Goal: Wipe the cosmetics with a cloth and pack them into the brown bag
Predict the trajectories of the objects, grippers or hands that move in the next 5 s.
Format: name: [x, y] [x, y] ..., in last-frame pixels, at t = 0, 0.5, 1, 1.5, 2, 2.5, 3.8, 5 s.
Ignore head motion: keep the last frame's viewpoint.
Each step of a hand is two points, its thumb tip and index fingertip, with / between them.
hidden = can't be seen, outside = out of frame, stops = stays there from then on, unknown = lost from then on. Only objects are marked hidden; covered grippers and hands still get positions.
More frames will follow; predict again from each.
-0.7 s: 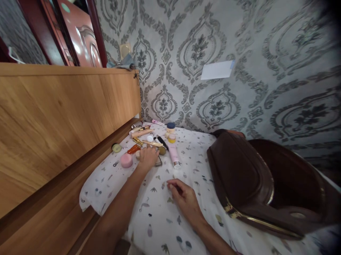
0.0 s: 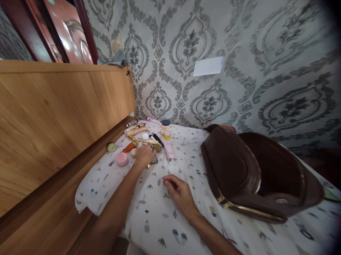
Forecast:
orange perfume bottle: [129, 148] [129, 148] [129, 148] [133, 144] [137, 140] [141, 135] [177, 166] [174, 172]
left hand: [154, 150]/[150, 146] [152, 148]/[149, 143] [142, 141]/[142, 140] [135, 145]/[133, 143] [135, 145]/[133, 146] [139, 132]/[139, 132] [180, 154]/[179, 158] [179, 160]/[173, 162]
right hand: [165, 180]/[161, 182] [165, 180]/[161, 181] [165, 180]/[162, 183] [165, 180]/[162, 182] [166, 180]/[162, 182] [165, 179]/[162, 181] [173, 172]/[178, 177] [172, 174]/[170, 169]

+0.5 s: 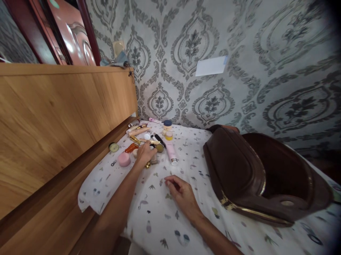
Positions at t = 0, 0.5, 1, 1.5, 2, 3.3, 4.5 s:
orange perfume bottle: [131, 148] [131, 148] [135, 144] [139, 140] [143, 135] [179, 166] [177, 173]
left hand: [154, 149]/[151, 144] [144, 142]/[143, 140] [137, 145]/[135, 143] [137, 145]/[135, 146] [140, 132]/[141, 132] [182, 154]/[181, 159] [181, 160]/[175, 163]
right hand: [167, 180]/[163, 182] [167, 180]/[163, 183] [167, 181]/[164, 182] [167, 180]/[164, 183] [167, 179]/[164, 181] [175, 172]/[180, 178] [174, 175]/[172, 169]

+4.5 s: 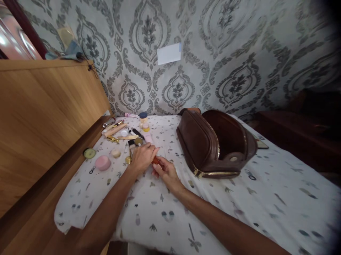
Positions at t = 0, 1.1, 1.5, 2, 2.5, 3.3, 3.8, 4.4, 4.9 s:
white wiping cloth: hidden [154, 153] [148, 150] [148, 152] [152, 155] [156, 153] [150, 164] [153, 166] [165, 176]
orange perfume bottle: [156, 161] [151, 169] [156, 160] [153, 159] [158, 158] [164, 152] [159, 158] [166, 160] [201, 172]
left hand: [157, 148]/[153, 152] [165, 153]/[162, 156] [155, 139]/[154, 147] [151, 138]/[151, 148] [155, 140]/[157, 148] [168, 151]/[164, 146] [160, 156]/[166, 152] [162, 161]/[167, 153] [172, 170]/[183, 163]
right hand: [152, 164]/[150, 159] [158, 159]/[162, 159] [150, 167]/[157, 159] [153, 164]/[152, 159] [159, 156]/[156, 155] [160, 159]/[163, 154] [166, 148]/[163, 144] [169, 151]/[173, 150] [207, 159]/[205, 158]

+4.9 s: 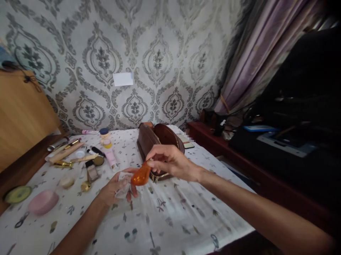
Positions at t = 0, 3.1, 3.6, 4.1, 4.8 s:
white wiping cloth: [123, 188] hidden hidden [135, 188] [128, 191]
right hand: [146, 164]/[148, 163] [178, 149]/[179, 155] [170, 138]/[176, 146] [178, 149]/[177, 152] [155, 165]/[150, 171]

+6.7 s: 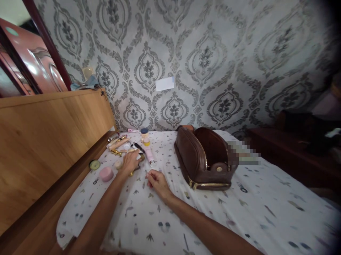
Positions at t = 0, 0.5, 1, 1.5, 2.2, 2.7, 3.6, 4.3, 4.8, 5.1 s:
white wiping cloth: [139, 157] [143, 160] [129, 145] [127, 151] [143, 173] [140, 176] [145, 181] [142, 171] [137, 167] [138, 168]
white bottle with silver cap: [127, 147] [127, 147] [130, 144] [133, 141] [154, 166] [149, 171] [149, 172] [148, 171] [147, 173] [146, 176]
left hand: [140, 159]/[140, 153] [144, 160]/[145, 160] [131, 147]/[126, 144] [129, 140]/[131, 142] [142, 162]/[145, 160] [144, 162]/[148, 168] [144, 164]/[150, 161] [152, 170]/[150, 167] [147, 165]/[144, 160] [150, 167]/[146, 166]
right hand: [145, 173]/[147, 179] [145, 174]/[147, 180] [145, 174]/[147, 181] [147, 170]/[148, 177] [159, 162]/[158, 167] [153, 166]/[153, 170] [143, 181]/[143, 173] [145, 181]/[146, 176] [143, 183]/[145, 176] [141, 186]/[144, 180]

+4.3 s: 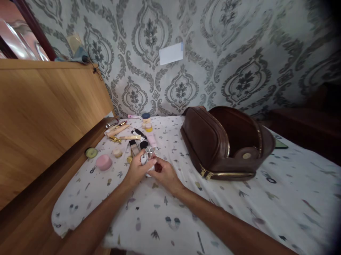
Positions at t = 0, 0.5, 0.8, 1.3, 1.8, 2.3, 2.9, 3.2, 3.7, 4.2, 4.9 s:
white wiping cloth: [144, 159] [137, 154] [138, 156] [139, 155] [138, 155] [137, 147] [141, 158] [145, 152] [143, 151] [149, 161] [145, 153]
white bottle with silver cap: [150, 159] [149, 161] [148, 164] [149, 164] [148, 157] [153, 152] [149, 160] [154, 156] [151, 156] [158, 163] [158, 157]
left hand: [156, 158]/[153, 155] [150, 152]/[146, 146] [153, 154]/[148, 153] [153, 153]/[148, 148] [140, 151]/[140, 141] [141, 148]/[138, 142] [145, 148]/[147, 148] [152, 154]/[155, 152] [151, 154]/[152, 151] [155, 158]/[158, 157] [152, 153]/[152, 150]
right hand: [148, 170]/[148, 165] [145, 173]/[148, 165] [143, 176]/[146, 169] [144, 175]/[149, 163] [146, 167]/[148, 161] [149, 162]/[154, 156] [146, 171]/[151, 164] [149, 165]/[156, 159] [157, 156]/[154, 156] [164, 149]/[164, 155] [167, 147]/[168, 144]

